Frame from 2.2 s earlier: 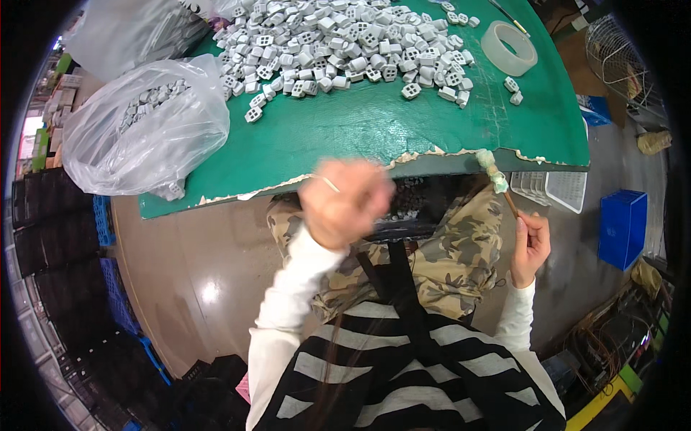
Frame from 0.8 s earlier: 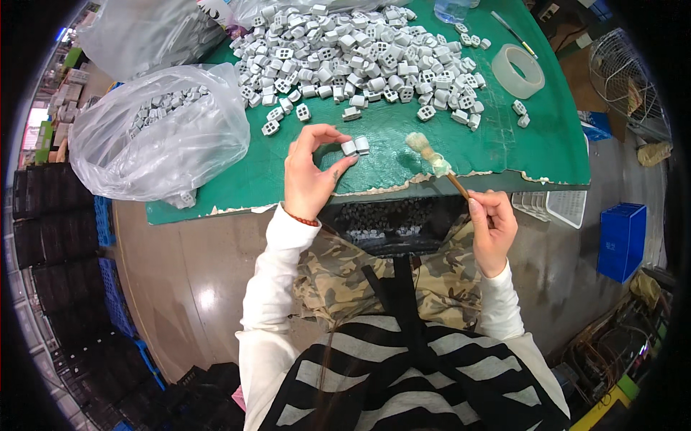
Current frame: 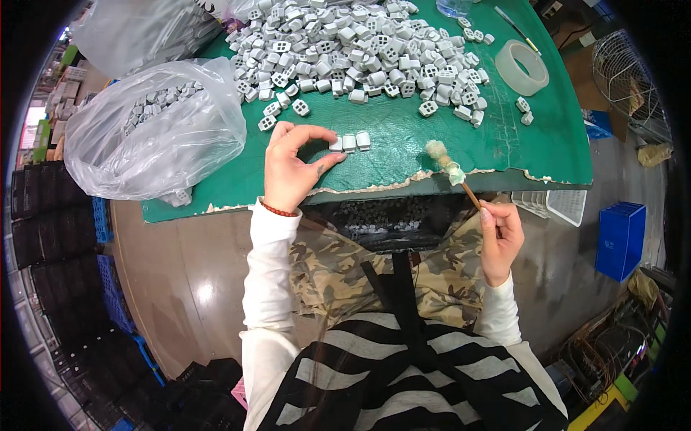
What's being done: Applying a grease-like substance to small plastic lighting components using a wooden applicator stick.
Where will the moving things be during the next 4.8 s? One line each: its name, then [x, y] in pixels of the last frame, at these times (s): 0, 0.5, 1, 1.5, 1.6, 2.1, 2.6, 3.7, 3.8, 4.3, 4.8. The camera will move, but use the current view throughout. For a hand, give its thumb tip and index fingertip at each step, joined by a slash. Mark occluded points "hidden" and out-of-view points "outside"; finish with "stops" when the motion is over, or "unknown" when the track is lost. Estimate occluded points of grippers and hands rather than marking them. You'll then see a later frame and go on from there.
wooden applicator stick with cloth tip: [459, 178] [467, 181] [432, 175] [402, 167] [429, 173] [409, 165] [489, 190] [501, 199] [498, 195] [513, 196] [517, 192]
small grey plastic component: [363, 140] [394, 156] hidden hidden hidden hidden [404, 164] hidden hidden hidden hidden
small grey plastic component: [349, 142] [380, 156] [390, 162] hidden hidden hidden hidden hidden hidden hidden hidden
small grey plastic component: [336, 143] [369, 157] [378, 161] [377, 163] [377, 164] hidden hidden hidden hidden hidden hidden
small grey plastic component: [300, 108] [300, 108] [300, 108] [300, 108] [300, 108] [300, 108] [300, 108] [382, 138] [390, 142] stops
small grey plastic component: [267, 123] [267, 123] [267, 123] [267, 123] [267, 123] [267, 123] [267, 123] [267, 123] [267, 123] [263, 127] [379, 147]
left hand: [334, 157]/[329, 134] [393, 169]/[393, 145] [395, 183]/[401, 128] [393, 178]/[388, 131] [395, 178]/[389, 132] [396, 177]/[388, 134] [411, 196]/[406, 135] [354, 143]/[352, 129] [396, 151]/[387, 140] [277, 125]/[261, 118] [362, 150]/[362, 131]
right hand: [483, 210]/[483, 206] [488, 214]/[488, 207] [465, 195]/[466, 185] [443, 186]/[439, 173] [465, 189]/[462, 176] [447, 184]/[444, 171] [515, 217]/[518, 211] [521, 229]/[523, 225] [520, 225]/[522, 221] [533, 227]/[534, 223] [535, 226]/[535, 221]

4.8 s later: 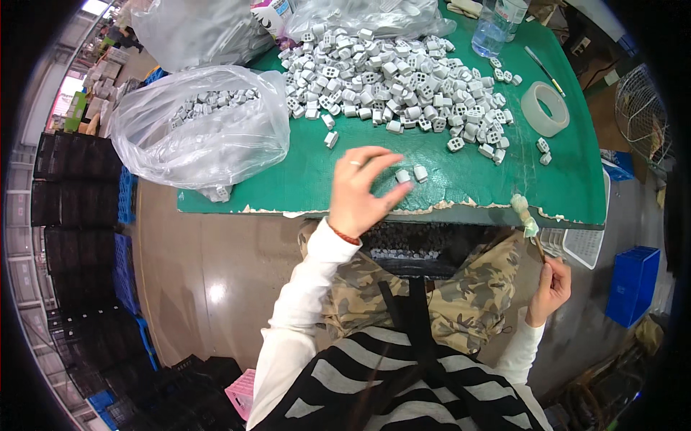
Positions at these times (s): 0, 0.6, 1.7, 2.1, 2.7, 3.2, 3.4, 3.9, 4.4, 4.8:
wooden applicator stick with cloth tip: [532, 231] [529, 228] [530, 234] [530, 236] [530, 230] [519, 189] [506, 179] [494, 194] [466, 198] [465, 197]
small grey plastic component: [420, 172] [420, 172] [420, 172] [420, 172] [420, 172] [420, 172] [420, 172] [437, 185] [465, 195] [465, 195]
small grey plastic component: [403, 176] [403, 176] [403, 176] [403, 176] [403, 176] [403, 176] [403, 176] [426, 184] [433, 190] [433, 190]
small grey plastic component: [330, 139] [371, 173] [402, 181] [402, 181] [402, 181] [402, 181] [406, 181] [414, 182] [420, 189] [420, 189]
small grey plastic component: [328, 122] [328, 122] [383, 164] [385, 184] [397, 184] [397, 184] [397, 184] [397, 184] [397, 184] [420, 185]
small grey plastic component: hidden hidden [396, 130] [396, 130] [384, 131] hidden hidden hidden [394, 187] [407, 184]
left hand: [396, 179]/[398, 162] [379, 186]/[380, 161] [381, 175]/[374, 153] [378, 193]/[377, 173] [392, 138]/[383, 126] [410, 187]/[395, 147] [431, 181]/[420, 144] [431, 198]/[432, 158] [407, 202]/[407, 176] [425, 206]/[432, 165]
right hand: [546, 265]/[546, 259] [545, 265]/[545, 259] [543, 267]/[544, 263] [543, 270]/[543, 266] [543, 269]/[543, 264] [535, 225]/[534, 213] [527, 217]/[525, 207] [517, 226]/[518, 211] [499, 219]/[497, 208] [499, 212]/[497, 201]

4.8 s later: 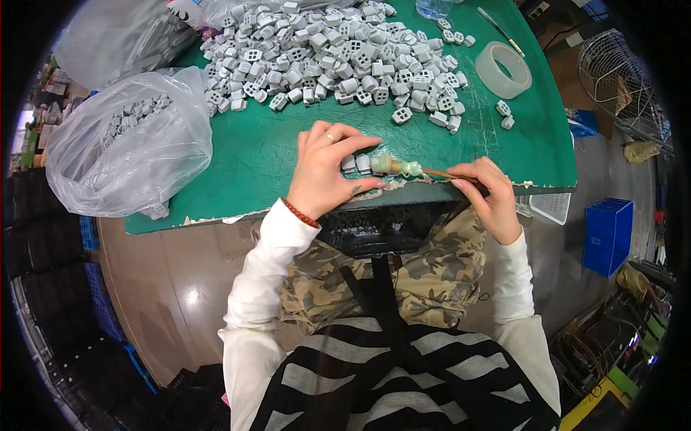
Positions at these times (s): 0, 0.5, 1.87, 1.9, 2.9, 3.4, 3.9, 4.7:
wooden applicator stick with cloth tip: [417, 169] [422, 166] [463, 161] [461, 167] [413, 163] [376, 161] [377, 153] [418, 113]
small grey plastic component: [363, 163] [366, 162] hidden hidden [347, 164] stops
small grey plastic component: [349, 164] [353, 162] hidden hidden [333, 165] [334, 163] [335, 162] hidden
left hand: [373, 184]/[375, 138] [383, 180]/[373, 132] [405, 185]/[401, 122] [412, 183]/[414, 123] [339, 176]/[315, 127] [346, 171]/[320, 135] [348, 168]/[319, 134] [378, 202]/[359, 130]
right hand: [457, 181]/[455, 170] [462, 178]/[458, 164] [495, 174]/[491, 163] [497, 180]/[494, 169] [458, 180]/[452, 169] [427, 169]/[412, 159] [430, 164]/[415, 152] [448, 150]/[444, 144]

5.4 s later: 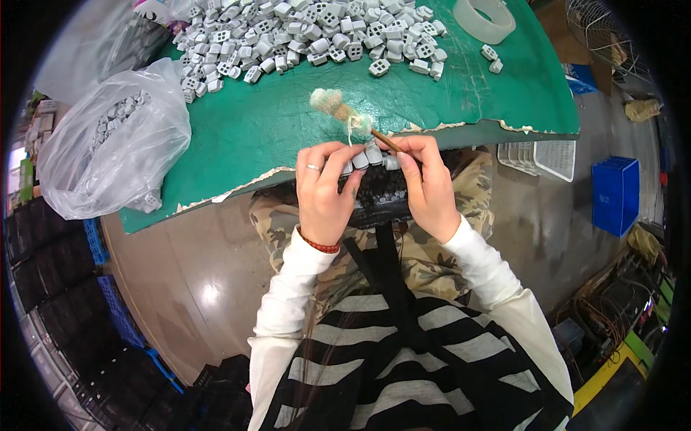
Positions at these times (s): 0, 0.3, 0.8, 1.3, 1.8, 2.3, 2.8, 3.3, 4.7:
wooden applicator stick with cloth tip: [363, 126] [389, 129] [463, 161] [442, 193] [440, 191] [423, 210] [426, 206] [447, 196] outside
small grey plastic component: [374, 154] [379, 164] [392, 203] [388, 201] [388, 199] [388, 202] [388, 206] [385, 220] hidden
small grey plastic component: [360, 159] [368, 174] [375, 209] hidden hidden hidden hidden hidden hidden
left hand: [355, 173]/[357, 145] [359, 186]/[362, 168] [387, 212]/[382, 196] [393, 212]/[379, 195] [395, 212]/[362, 182] [390, 213]/[354, 201] [387, 213]/[348, 212] [394, 231]/[343, 214] [343, 60]/[333, 21]
right hand: [400, 154]/[397, 145] [419, 160]/[414, 151] [473, 195]/[476, 184] [465, 218]/[465, 209] [471, 222]/[472, 217] [458, 231]/[460, 225] [456, 232]/[457, 228] [468, 225]/[471, 218] outside

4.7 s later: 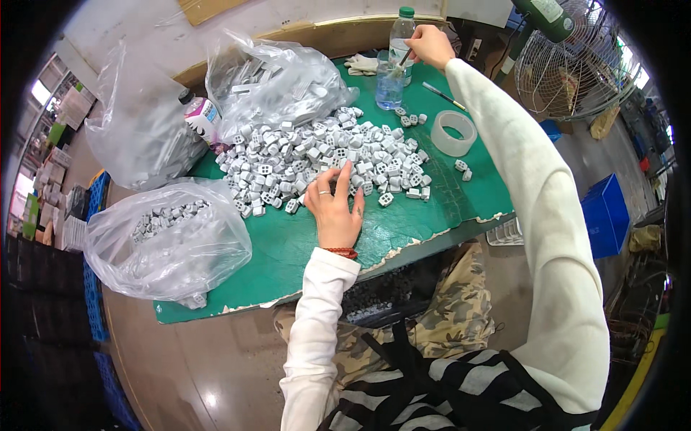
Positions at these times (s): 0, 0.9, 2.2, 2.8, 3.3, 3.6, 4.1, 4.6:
small grey plastic component: hidden hidden hidden hidden [327, 217] [336, 245] [340, 245] [344, 245]
small grey plastic component: hidden hidden hidden hidden hidden [344, 219] [346, 219] [333, 247]
left hand: [357, 193]/[350, 164] [358, 194]/[347, 181] [346, 196]/[336, 190] [339, 210]/[334, 189] [329, 226]/[329, 210] [341, 254]/[331, 239] [350, 219]/[340, 212] [333, 257]/[329, 238]
right hand: [405, 39]/[411, 45] [421, 29]/[425, 37] [428, 35]/[430, 41] [426, 37]/[429, 43] [433, 38]/[435, 45] [428, 39]/[432, 46] stops

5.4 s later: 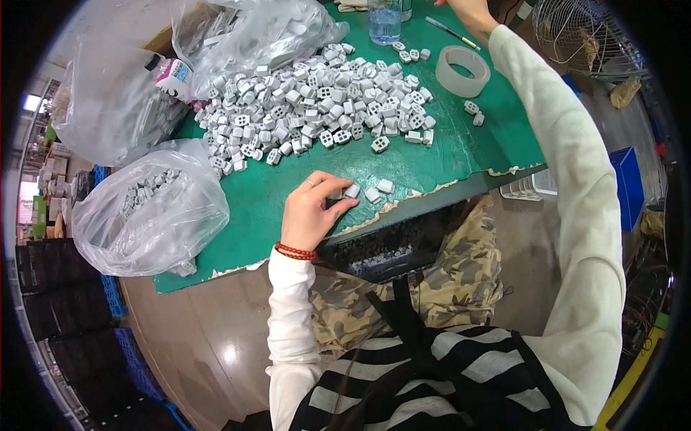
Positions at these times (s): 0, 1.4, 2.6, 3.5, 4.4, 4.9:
wooden applicator stick with cloth tip: hidden [528, 137] [424, 178] [391, 191] [405, 187] [402, 183]
small grey plastic component: [336, 194] [335, 197] [349, 198] hidden [356, 195] [344, 199]
left hand: [354, 205]/[350, 182] [365, 206]/[356, 167] [369, 209]/[355, 177] [370, 204]/[351, 153] [373, 204]/[354, 161] [367, 205]/[347, 162]
right hand: outside [570, 165]/[562, 163] [480, 179]/[477, 182] [439, 186]/[435, 186] [450, 178]/[448, 179] [448, 174]/[445, 173]

